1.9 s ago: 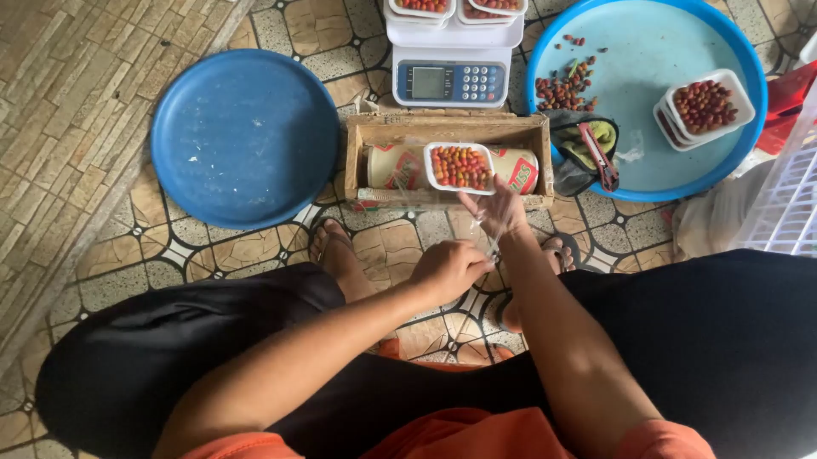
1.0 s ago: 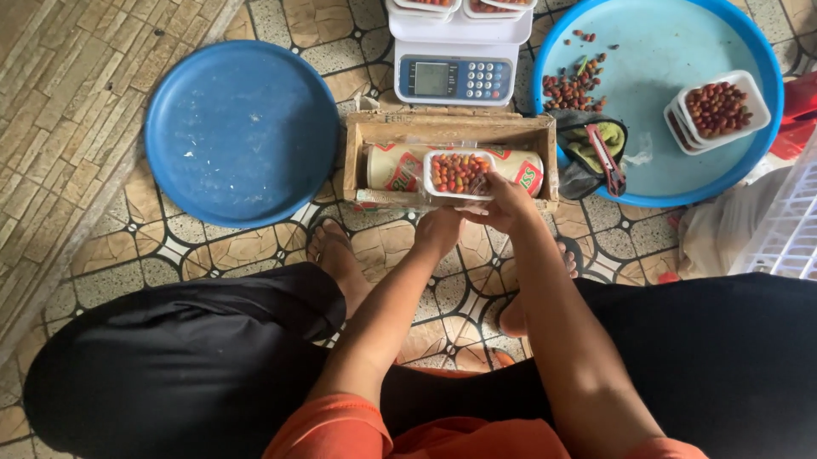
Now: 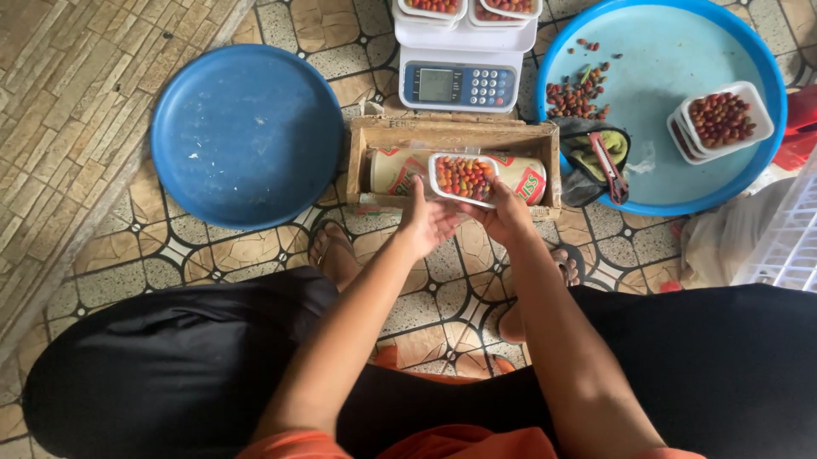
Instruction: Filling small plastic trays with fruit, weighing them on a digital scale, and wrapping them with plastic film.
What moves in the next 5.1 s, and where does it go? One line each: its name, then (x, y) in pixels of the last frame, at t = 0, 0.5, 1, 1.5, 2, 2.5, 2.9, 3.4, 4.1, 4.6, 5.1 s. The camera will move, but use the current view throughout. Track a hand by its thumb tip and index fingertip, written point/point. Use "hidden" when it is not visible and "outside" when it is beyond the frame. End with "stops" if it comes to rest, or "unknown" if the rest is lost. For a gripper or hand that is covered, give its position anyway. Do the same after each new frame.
white tray of small red fruit: (465, 180) (465, 180) (464, 177) (468, 181) (469, 189) (467, 191) (470, 192) (458, 213) (449, 235) (455, 246) (449, 249)
clear plastic film sheet: (460, 186) (465, 180) (464, 176) (468, 179) (469, 185) (467, 187) (472, 190) (461, 210) (463, 233) (469, 243) (456, 240)
left hand: (415, 173)/(457, 202) (437, 145)/(444, 156) (453, 145)/(454, 162) (452, 150)/(453, 166) (450, 167)/(452, 178) (449, 172)/(447, 182) (465, 174)/(459, 184) (458, 198)/(450, 203) (448, 225)/(441, 223) (448, 237)/(443, 234) (448, 235)/(443, 236)
right hand: (499, 176)/(479, 176) (500, 179)/(480, 179) (499, 175)/(482, 178) (474, 199)/(462, 189) (506, 181)/(486, 180) (541, 166)/(488, 170) (526, 183)/(497, 180) (468, 218)/(459, 213) (482, 239)/(478, 222) (485, 211)/(482, 221) (607, 180)/(622, 172)

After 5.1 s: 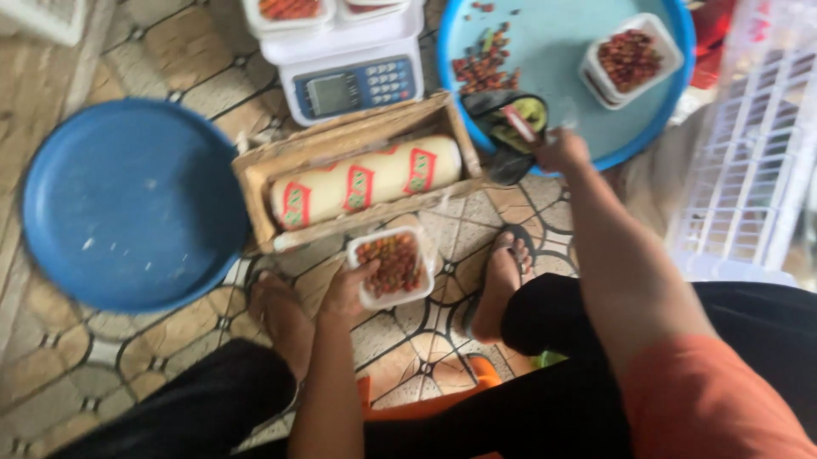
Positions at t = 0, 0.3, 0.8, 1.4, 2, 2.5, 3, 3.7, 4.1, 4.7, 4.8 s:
white tray of small red fruit: (391, 266) (390, 270) (389, 269) (388, 263) (388, 266) (399, 272) (422, 268) (410, 195) (376, 187) stops
red utility knife: (523, 129) (535, 122) (448, 115) (305, 225) (429, 188) (552, 122) (559, 86) (537, 146) stops
clear plastic film sheet: (396, 255) (401, 256) (396, 258) (393, 256) (393, 258) (409, 262) (432, 259) (415, 189) (379, 183) stops
left hand: (386, 253)/(381, 254) (383, 261)/(381, 263) (376, 271)/(389, 247) (379, 255)/(373, 254) (379, 250)/(376, 255) (385, 270)/(392, 266) (414, 264)/(408, 250) (397, 195)/(393, 192) (363, 185)/(352, 179) (330, 171)/(342, 171) (329, 175)/(343, 176)
right hand: (536, 147)/(548, 135) (543, 135)/(545, 136) (472, 127)/(455, 120) (338, 213)/(330, 207) (459, 181)/(448, 173) (587, 128)/(584, 126) (574, 102)/(569, 117) (520, 88)/(510, 106) (434, 146)/(384, 162) (432, 156)/(377, 144) (445, 160)/(383, 143)

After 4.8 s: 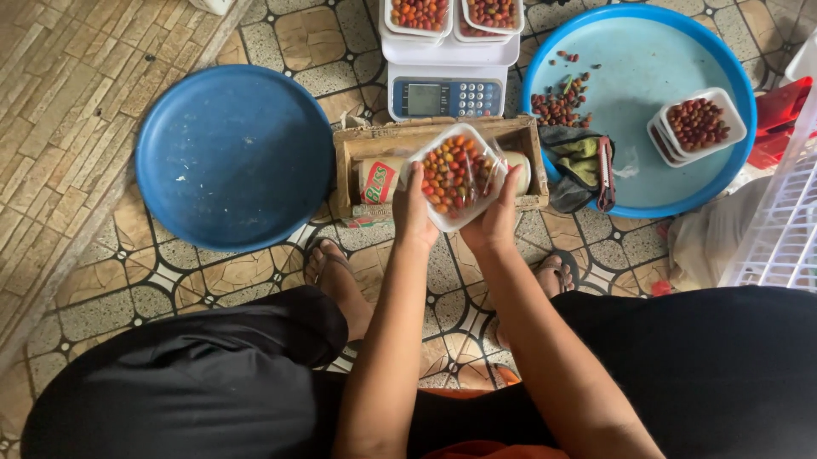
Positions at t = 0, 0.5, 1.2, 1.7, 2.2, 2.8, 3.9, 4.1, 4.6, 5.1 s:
white tray of small red fruit: (456, 176) (471, 171) (467, 177) (461, 177) (460, 176) (434, 187) (449, 181) (442, 190) (425, 202) (422, 202)
clear plastic film sheet: (456, 176) (462, 171) (457, 178) (456, 177) (450, 176) (434, 187) (449, 181) (443, 186) (425, 189) (423, 190)
left hand: (418, 160)/(426, 165) (384, 159)/(404, 170) (384, 158)/(399, 170) (404, 154)/(409, 160) (372, 147)/(381, 151) (401, 156)/(407, 168) (384, 113)/(396, 116) (451, 149)/(446, 136) (420, 94)/(413, 104) (421, 124)/(416, 136)
right hand: (533, 164)/(475, 141) (532, 168)/(498, 154) (528, 160)/(499, 160) (524, 157)/(496, 161) (522, 171)/(492, 167) (496, 161)/(469, 175) (510, 150)/(488, 163) (501, 148)/(478, 165) (479, 165)/(454, 173) (468, 157)/(451, 179)

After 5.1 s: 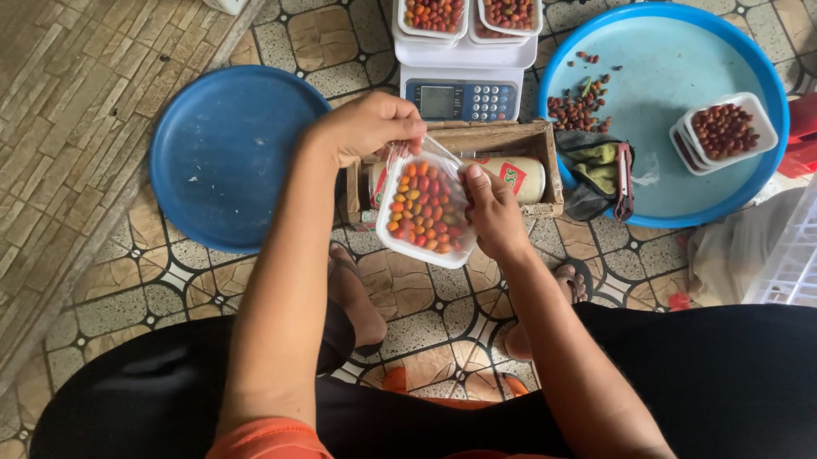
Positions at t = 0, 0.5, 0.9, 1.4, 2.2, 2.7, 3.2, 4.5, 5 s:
white tray of small red fruit: (428, 207) (414, 205) (419, 206) (435, 198) (452, 199) (492, 167) (475, 182) (514, 152) (521, 147)
clear plastic film sheet: (428, 195) (414, 197) (419, 200) (435, 198) (452, 199) (492, 167) (475, 182) (511, 151) (519, 147)
left hand: (426, 127)/(421, 139) (402, 105)/(399, 121) (404, 119)/(398, 132) (441, 147)/(444, 160) (457, 141)/(477, 161) (430, 99)/(467, 139) (435, 110)/(440, 144) (451, 135)/(446, 141) (464, 142)/(465, 144)
right hand: (474, 161)/(457, 183) (459, 171)/(442, 198) (478, 175)/(451, 188) (501, 161)/(479, 188) (517, 156)/(493, 186) (571, 133)/(541, 159) (536, 157)/(504, 149) (577, 124)/(550, 155) (586, 132)/(553, 142)

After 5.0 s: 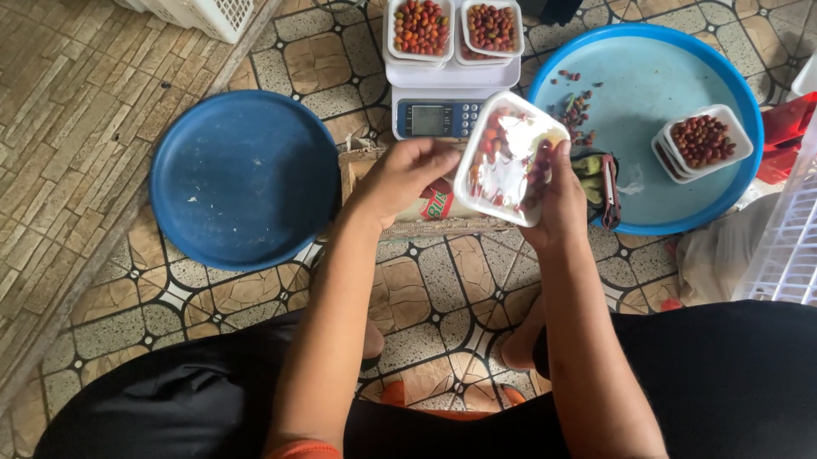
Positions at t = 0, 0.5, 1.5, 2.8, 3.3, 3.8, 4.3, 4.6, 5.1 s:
white tray of small red fruit: (511, 158) (509, 159) (491, 167) (432, 138) (447, 137) (474, 145) (498, 145) (555, 164) (543, 195)
clear plastic film sheet: (508, 158) (506, 159) (491, 167) (432, 138) (448, 136) (474, 145) (498, 145) (555, 164) (543, 195)
left hand: (457, 153)/(459, 155) (441, 152)/(448, 155) (482, 176)/(471, 175) (420, 139)/(451, 134) (426, 135)/(438, 144) (467, 151)/(456, 128) (470, 154)/(463, 127) (537, 208)/(526, 164) (536, 211)/(531, 196)
right hand: (570, 144)/(541, 153) (572, 142)/(543, 159) (553, 145)/(528, 162) (564, 145)/(508, 144) (475, 174)/(465, 149) (518, 162)/(514, 141) (577, 156)/(545, 140) (586, 164)/(550, 149) (558, 166)/(530, 160)

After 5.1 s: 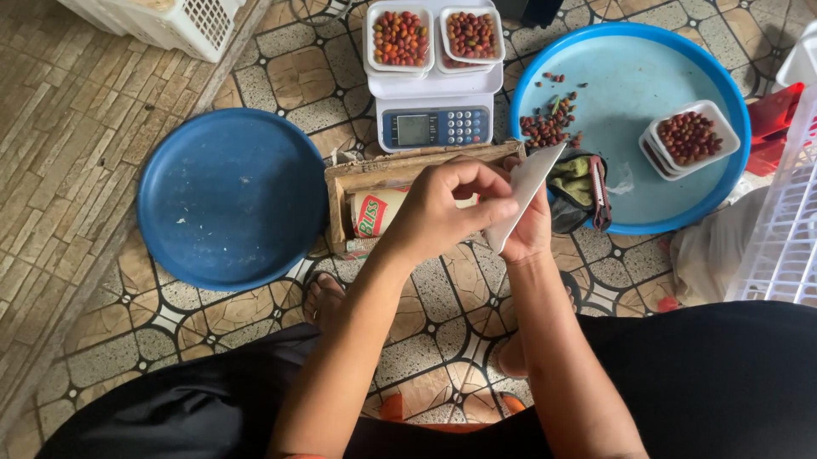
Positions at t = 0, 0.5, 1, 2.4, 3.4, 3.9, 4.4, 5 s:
white tray of small red fruit: (525, 195) (517, 203) (497, 207) (474, 181) (486, 157) (474, 58) (477, 31) (476, 34)
clear plastic film sheet: (525, 195) (517, 203) (497, 207) (474, 181) (486, 157) (474, 58) (477, 31) (476, 34)
left hand: (515, 212)/(510, 197) (500, 207)/(496, 213) (482, 185)/(487, 198) (449, 147)/(458, 161) (445, 148)/(451, 159) (465, 73)/(467, 81) (467, 47)/(453, 53) (453, 71)/(447, 77)
right hand: (540, 164)/(511, 160) (538, 165)/(501, 163) (537, 160)/(496, 179) (519, 154)/(509, 159) (558, 155)/(534, 147) (572, 168)/(561, 163) (560, 171)/(550, 161) (559, 170)/(550, 160)

